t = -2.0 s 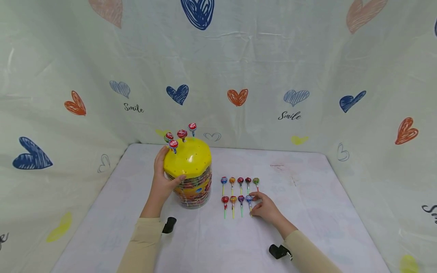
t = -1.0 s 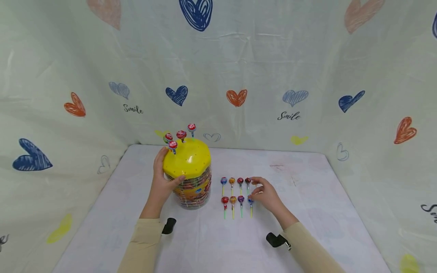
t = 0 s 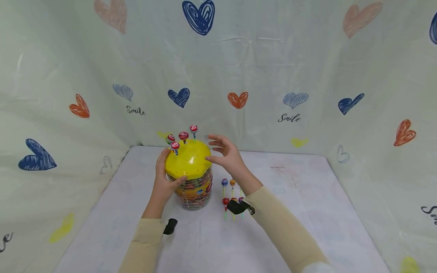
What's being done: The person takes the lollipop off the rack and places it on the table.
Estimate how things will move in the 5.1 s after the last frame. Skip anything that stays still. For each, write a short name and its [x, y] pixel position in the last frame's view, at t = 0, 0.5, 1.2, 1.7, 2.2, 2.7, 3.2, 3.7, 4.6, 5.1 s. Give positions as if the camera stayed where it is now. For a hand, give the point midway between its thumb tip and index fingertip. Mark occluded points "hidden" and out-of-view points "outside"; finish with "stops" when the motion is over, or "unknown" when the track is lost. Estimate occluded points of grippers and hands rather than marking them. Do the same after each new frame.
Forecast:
blue and pink lollipop with green stick: [194, 131] [194, 131] [202, 127] [225, 146] [240, 166] [255, 180] [260, 197] [262, 202] stops
right hand: [205, 147] [190, 141] [197, 135] [224, 152] [238, 169] [253, 182] [258, 199] [259, 206] [258, 207] [259, 203]

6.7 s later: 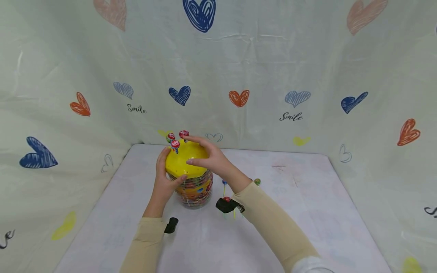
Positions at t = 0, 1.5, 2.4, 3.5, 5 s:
dark red lollipop: [184, 136] [228, 144] [265, 175] [269, 194] [267, 194]
right hand: [182, 149] [225, 149] [263, 177] [267, 197] [262, 180]

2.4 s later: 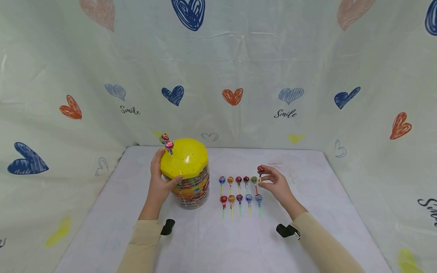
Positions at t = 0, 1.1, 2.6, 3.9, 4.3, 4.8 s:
dark red lollipop: [260, 173] [265, 192] stops
right hand: [259, 175] [263, 195] [258, 178] [180, 157] [170, 154] [167, 155]

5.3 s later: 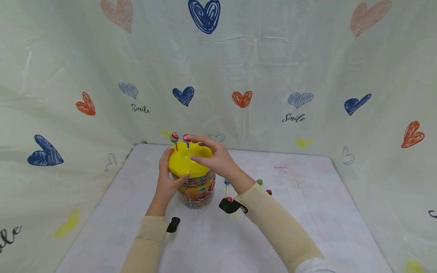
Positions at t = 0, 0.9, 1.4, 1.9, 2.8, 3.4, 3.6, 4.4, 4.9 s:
blue and pink lollipop with yellow stick: [187, 140] [246, 162] [267, 177] [276, 191] [279, 196] stops
right hand: [187, 148] [244, 166] [266, 181] [275, 193] [277, 197] stops

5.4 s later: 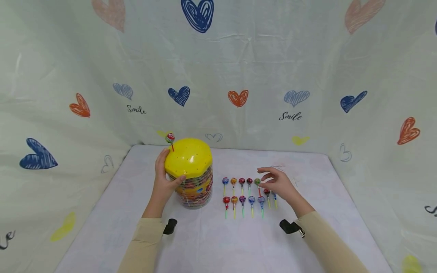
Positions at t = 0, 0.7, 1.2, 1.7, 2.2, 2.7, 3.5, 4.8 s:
green lollipop with red stick: [171, 140] [171, 140] [171, 140] [171, 140] [170, 140] [170, 140] [191, 132] [271, 176]
right hand: [257, 178] [213, 160] [187, 150] [174, 148] [169, 147] [169, 147] [188, 137] [269, 176]

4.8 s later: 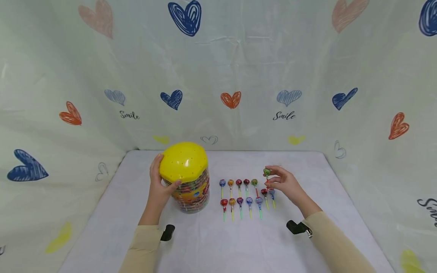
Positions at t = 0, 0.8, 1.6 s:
green lollipop with red stick: [267, 176] [281, 190] [280, 194]
right hand: [265, 177] [279, 191] [276, 197]

